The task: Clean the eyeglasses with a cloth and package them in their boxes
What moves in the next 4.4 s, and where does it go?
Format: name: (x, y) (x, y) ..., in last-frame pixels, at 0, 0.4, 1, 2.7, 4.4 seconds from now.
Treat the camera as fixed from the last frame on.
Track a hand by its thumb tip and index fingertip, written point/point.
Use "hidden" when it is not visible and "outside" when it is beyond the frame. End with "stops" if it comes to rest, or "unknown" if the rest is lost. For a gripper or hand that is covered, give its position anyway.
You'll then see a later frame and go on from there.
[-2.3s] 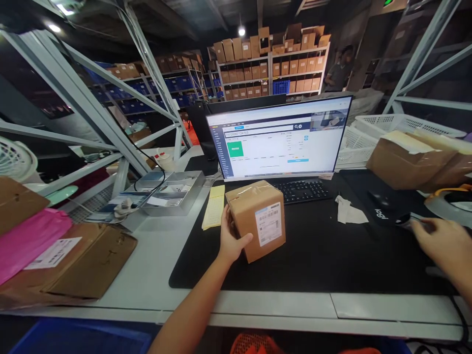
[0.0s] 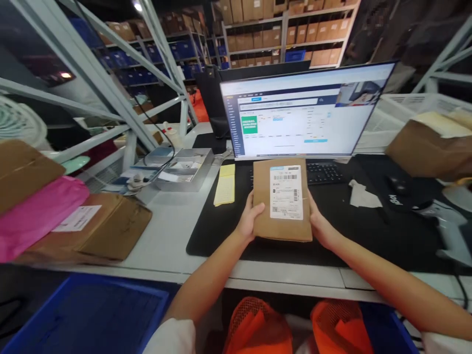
small cardboard shipping box with label: (281, 200) (293, 200) (274, 189) (71, 49) (93, 65)
right hand: (309, 214)/(301, 190) (321, 209)/(305, 196) (322, 209)/(313, 196) (302, 220)/(297, 203) (300, 221)/(296, 204)

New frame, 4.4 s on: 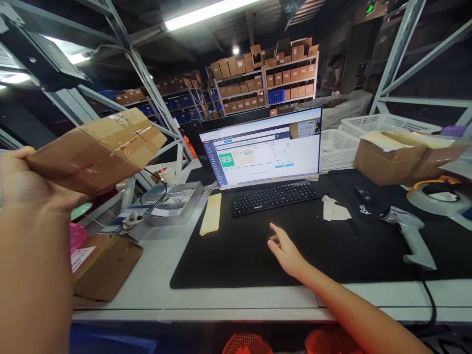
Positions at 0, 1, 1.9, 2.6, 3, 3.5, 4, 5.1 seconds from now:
small cardboard shipping box with label: (100, 150) (263, 229) (254, 233) (256, 232) (256, 233) (233, 254) (225, 250) (248, 243)
black utility knife: hidden hidden (343, 225) (301, 255) (333, 210) (280, 219) (264, 235) (299, 263)
left hand: (47, 147)/(88, 151) (241, 218)/(241, 207) (281, 261)/(272, 230) (279, 257)/(268, 227) (279, 258)/(268, 227) (216, 254)/(217, 236) (195, 238)/(199, 228) (277, 267)/(263, 239)
right hand: (270, 242)/(269, 225) (338, 227)/(341, 222) (349, 244)/(346, 227) (316, 262)/(307, 248) (337, 219)/(337, 211) (277, 216)/(278, 222) (262, 229)/(263, 241) (309, 268)/(306, 260)

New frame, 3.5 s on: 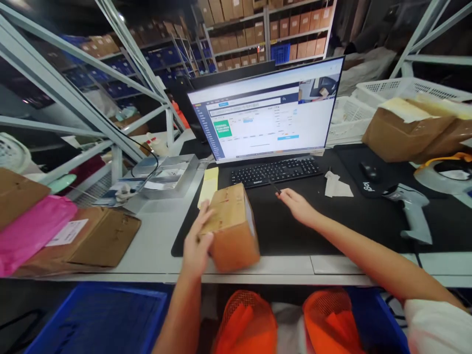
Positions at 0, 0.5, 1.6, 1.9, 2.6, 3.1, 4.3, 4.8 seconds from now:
small cardboard shipping box with label: (231, 228) (222, 225) (246, 218) (246, 218) (270, 222) (260, 225) (268, 230) (268, 226)
black utility knife: (281, 194) (263, 212) (298, 237) (318, 190) (306, 203) (265, 237) (338, 209) (338, 209)
left hand: (213, 229)/(214, 210) (190, 212)/(194, 202) (276, 241)/(263, 214) (277, 241)/(264, 215) (242, 240)/(236, 224) (254, 255)/(257, 248) (256, 226)/(264, 207) (251, 205)/(264, 194)
right hand: (279, 191)/(278, 197) (263, 205)/(263, 217) (308, 242)/(305, 234) (324, 200)/(326, 195) (305, 201)/(300, 210) (280, 245)/(275, 233) (308, 203)/(307, 196) (295, 216)/(290, 201)

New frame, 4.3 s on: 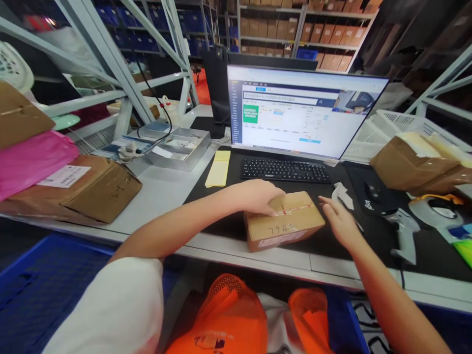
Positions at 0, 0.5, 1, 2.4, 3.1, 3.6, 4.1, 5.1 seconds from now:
small cardboard shipping box with label: (283, 220) (281, 217) (284, 220) (306, 234) (199, 184) (198, 180) stops
white cleaning cloth: hidden hidden (286, 216) (284, 230) (334, 172) (334, 162) (278, 177) (264, 209)
black fabric glasses pouch: hidden hidden hidden hidden hidden (310, 215) (308, 206) (305, 191)
silver box with eyeglasses picture: hidden hidden hidden (269, 234) (199, 184) stops
left hand: (275, 214)/(283, 198) (273, 193)/(284, 186) (267, 190)/(273, 186) (277, 270)/(243, 214) (208, 203)/(150, 189) (292, 211)/(290, 191) (271, 177)/(268, 175) (281, 191)/(280, 182)
right hand: (323, 205)/(319, 198) (312, 213)/(305, 199) (330, 247)/(323, 234) (297, 231)/(298, 231) (329, 151)/(318, 152) (321, 160)/(311, 158) (279, 179)/(274, 191) (300, 197)/(302, 191)

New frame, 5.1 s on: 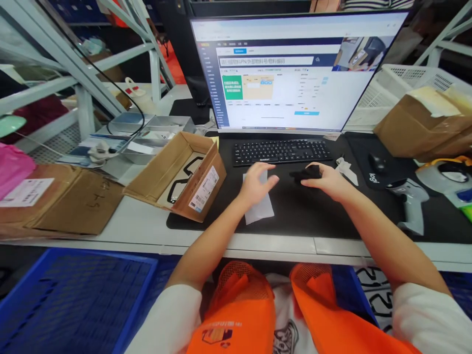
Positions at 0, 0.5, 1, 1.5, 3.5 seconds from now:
black fabric glasses pouch: (305, 175) (273, 171) (276, 148) (309, 137) (377, 147)
left hand: (278, 179)/(276, 167) (267, 165)/(268, 166) (268, 129)/(266, 135) (288, 94)/(283, 103) (251, 178)/(255, 167)
right hand: (300, 182)/(302, 175) (283, 175)/(275, 159) (297, 157)/(292, 154) (296, 175)/(288, 173) (381, 143)/(390, 141)

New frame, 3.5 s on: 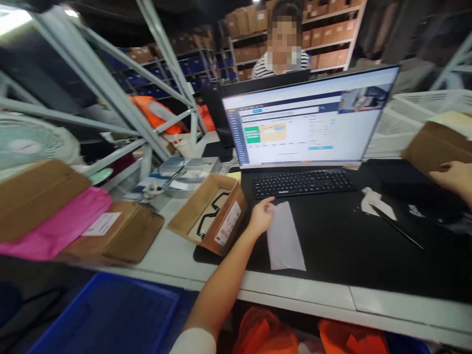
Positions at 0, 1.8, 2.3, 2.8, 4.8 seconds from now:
small cardboard shipping box with label: (210, 213) hidden (262, 172) (279, 179) (441, 143)
white cleaning cloth: (285, 237) (348, 194) (320, 201) (320, 202) outside
silver box with eyeglasses picture: (210, 215) hidden hidden hidden (324, 229)
right hand: (412, 170)/(424, 167) (337, 176)/(318, 195) (303, 186)/(314, 168) (314, 176)/(301, 172) outside/(421, 141)

